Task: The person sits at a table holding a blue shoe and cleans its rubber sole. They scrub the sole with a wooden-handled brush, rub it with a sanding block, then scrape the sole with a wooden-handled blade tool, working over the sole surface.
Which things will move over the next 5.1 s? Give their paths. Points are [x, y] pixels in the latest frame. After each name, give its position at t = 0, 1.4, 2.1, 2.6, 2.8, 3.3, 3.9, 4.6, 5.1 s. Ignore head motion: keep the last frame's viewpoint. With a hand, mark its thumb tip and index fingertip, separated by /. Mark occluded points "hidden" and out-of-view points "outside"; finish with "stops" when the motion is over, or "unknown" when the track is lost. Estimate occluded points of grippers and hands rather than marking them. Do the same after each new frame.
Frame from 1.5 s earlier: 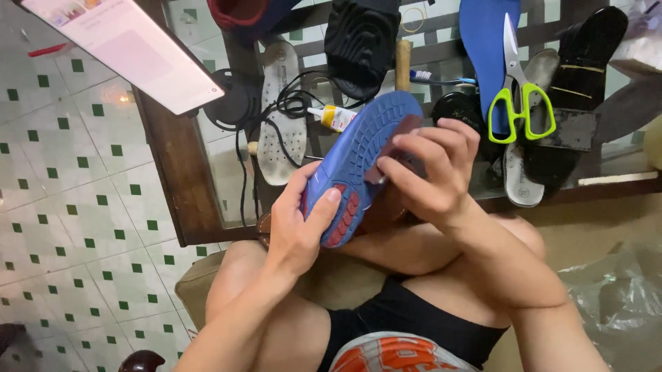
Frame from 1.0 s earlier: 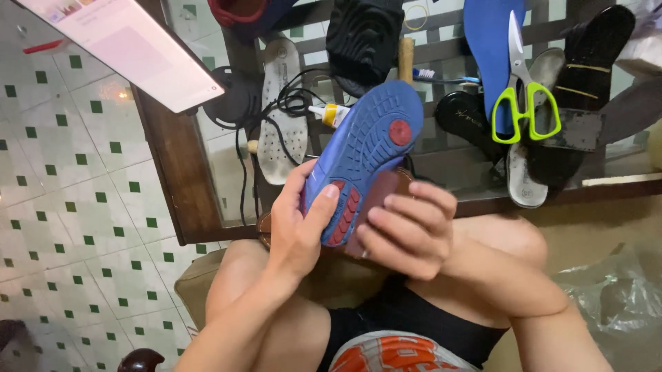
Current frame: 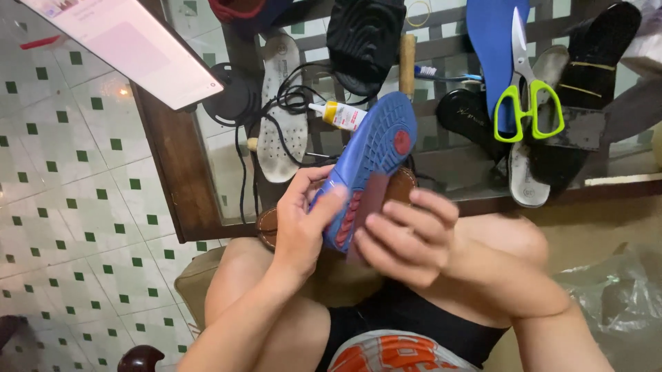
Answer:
blue shoe with blue and red rubber sole: [367, 165] [370, 187] [371, 185] [351, 196] [342, 194] [335, 208] [341, 210] [351, 208] [361, 210]
reddish-brown sanding block: [369, 214] [413, 149] [469, 131] [398, 115] [379, 162] [373, 143] [381, 173] [394, 163] [415, 128]
left hand: [344, 188]/[337, 168] [328, 194]/[334, 185] [306, 189]/[322, 181] [360, 224]/[346, 172] [360, 213]/[347, 166] [349, 232]/[340, 165] [352, 229]/[340, 162] [363, 227]/[345, 162] [371, 229]/[355, 163]
right hand: [357, 233]/[358, 243] [397, 172]/[390, 174] [478, 115]/[451, 78] [401, 132]/[391, 132] [345, 201]/[362, 188] [358, 149]/[352, 173] [365, 182]/[369, 195] [375, 186]/[372, 194] [402, 133]/[401, 143]

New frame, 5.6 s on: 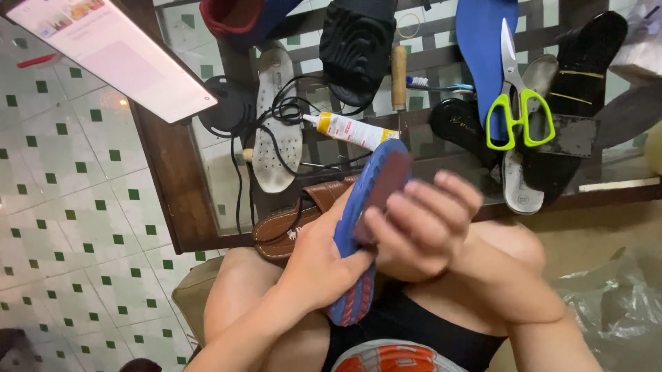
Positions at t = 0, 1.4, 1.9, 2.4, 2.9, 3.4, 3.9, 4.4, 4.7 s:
blue shoe with blue and red rubber sole: [362, 227] [355, 226] [358, 226] [359, 227] [362, 229] [356, 228] [356, 224] [347, 222] [346, 220]
reddish-brown sanding block: [386, 188] [393, 173] [413, 137] [385, 186] [412, 138] [384, 186] [401, 143] [374, 190] [376, 189]
left hand: [364, 253]/[375, 180] [363, 246]/[362, 182] [365, 249]/[361, 182] [365, 250]/[372, 184] [367, 250]/[365, 181] [364, 247]/[369, 178] [365, 245]/[348, 176] [357, 247]/[347, 174] [347, 247]/[342, 173]
right hand: [366, 235]/[367, 219] [382, 191]/[378, 202] [400, 147]/[427, 139] [370, 221]/[369, 216] [396, 140]/[401, 146] [366, 211]/[371, 205] [383, 154]/[388, 157] [355, 213]/[360, 219] [366, 202]/[367, 218]

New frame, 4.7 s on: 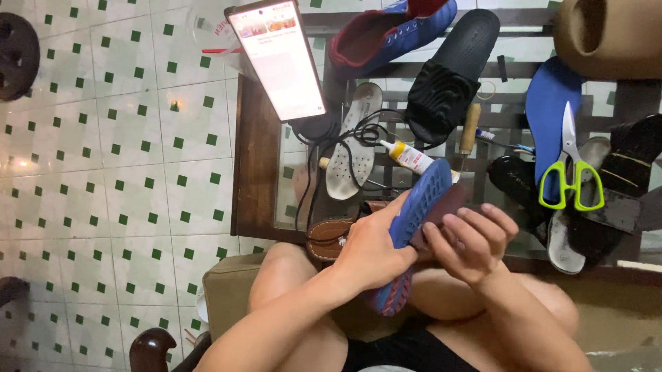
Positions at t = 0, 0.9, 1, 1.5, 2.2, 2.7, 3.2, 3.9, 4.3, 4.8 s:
blue shoe with blue and red rubber sole: [414, 227] [412, 224] [413, 223] [412, 222] [414, 224] [421, 232] [427, 233] [426, 235] [431, 236] [416, 216]
reddish-brown sanding block: [442, 210] [473, 171] [441, 209] [473, 171] [482, 171] [454, 206] [494, 167] [479, 179] [505, 166] [484, 183]
left hand: [413, 249]/[416, 189] [416, 241]/[408, 183] [410, 241]/[409, 183] [416, 240]/[408, 183] [423, 243]/[416, 188] [425, 252]/[431, 200] [429, 251]/[428, 197] [424, 252]/[433, 198] [425, 256]/[436, 200] [420, 246]/[413, 217]
right hand: [430, 219]/[427, 233] [454, 179]/[455, 183] [429, 214]/[427, 230] [463, 172]/[464, 174] [448, 187]/[473, 177] [433, 231]/[442, 219] [479, 169]/[489, 170] [461, 185]/[472, 191] [536, 165]/[517, 159] [504, 173]/[487, 170]

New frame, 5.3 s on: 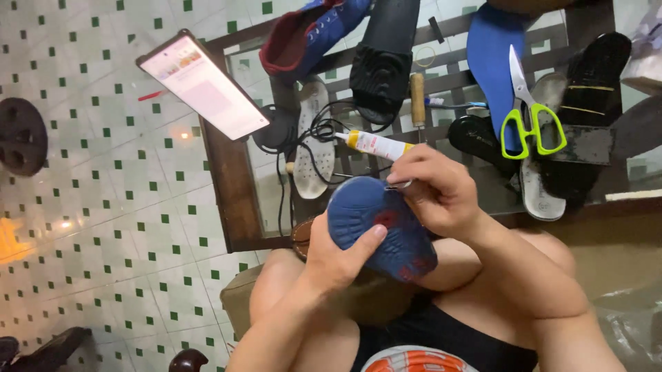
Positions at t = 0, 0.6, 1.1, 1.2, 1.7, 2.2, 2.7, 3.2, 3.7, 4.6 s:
blue shoe with blue and red rubber sole: [378, 227] [356, 224] [319, 215] [290, 220] [234, 257] [211, 265] [291, 236] [345, 238] [344, 241] [353, 245]
reddish-brown sanding block: [398, 185] [388, 225] [422, 135] [419, 133] [435, 140] stops
blade tool with pale wooden handle: [303, 169] [303, 169] [303, 169] [303, 169] [303, 169] [304, 171] [368, 167] [375, 170] [387, 160] [424, 145]
black shoelace: [312, 134] [312, 134] [312, 134] [312, 134] [312, 134] [312, 134] [324, 151] [320, 152] [313, 153] [313, 153]
left hand: [384, 231]/[376, 210] [370, 229]/[350, 199] [312, 213]/[290, 195] [276, 217]/[247, 200] [196, 264]/[175, 232] [158, 276]/[172, 250] [267, 213]/[246, 202] [345, 208]/[336, 197] [350, 215]/[344, 199] [361, 220]/[359, 197]
right hand: [396, 179]/[387, 180] [374, 241]/[391, 210] [441, 138]/[429, 137] [416, 135]/[428, 123] [409, 170]/[420, 173] [351, 184]/[361, 177] [402, 159]/[409, 163] [399, 174]/[395, 161] [411, 161]/[419, 165] [392, 186]/[384, 188]

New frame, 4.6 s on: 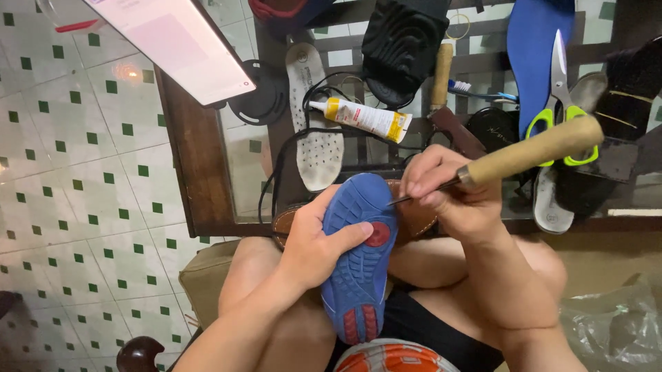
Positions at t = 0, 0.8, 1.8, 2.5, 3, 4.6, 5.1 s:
blue shoe with blue and red rubber sole: [358, 255] [366, 232] [395, 229] [407, 225] [408, 225] [421, 232] [413, 228]
blade tool with pale wooden handle: [502, 163] [492, 259] [509, 290] [564, 370] [587, 345] outside outside
left hand: [370, 227]/[367, 195] [364, 226]/[342, 201] [394, 281]/[370, 202] [391, 270]/[358, 200] [386, 266]/[360, 199] [409, 285]/[378, 210] [399, 272]/[373, 207]
right hand: [423, 197]/[409, 195] [411, 233]/[409, 232] [410, 243]/[408, 234] [406, 282]/[409, 280] [420, 251]/[420, 251] [409, 315]/[403, 308] [434, 262]/[437, 259]

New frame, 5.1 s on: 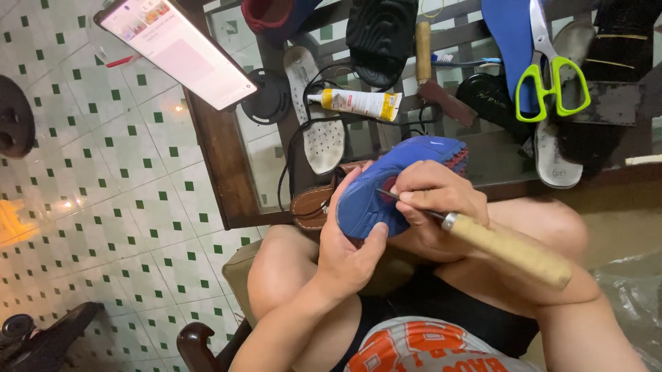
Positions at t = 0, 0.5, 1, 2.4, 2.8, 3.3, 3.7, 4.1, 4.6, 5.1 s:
blue shoe with blue and red rubber sole: [393, 184] [396, 182] [397, 181] [374, 186] [384, 184] [371, 179] [378, 172] stops
blade tool with pale wooden handle: [478, 237] [471, 252] [465, 253] [471, 223] [485, 231] [469, 203] [453, 225] [447, 224] [447, 218] [471, 217]
left hand: [384, 224]/[357, 171] [382, 227]/[356, 170] [387, 226]/[356, 168] [377, 218]/[357, 162] [385, 215]/[365, 155] [372, 195]/[355, 146] [375, 197]/[352, 149] [374, 199]/[353, 149] [371, 200]/[351, 150] [375, 199]/[356, 152]
right hand: [402, 203]/[405, 201] [391, 251]/[376, 236] [379, 258]/[383, 239] [402, 197]/[404, 193] [410, 206]/[412, 200] [399, 201]/[395, 195] [378, 212]/[379, 206] [370, 209]/[374, 204] [369, 205]/[374, 201] [397, 189]/[400, 189]

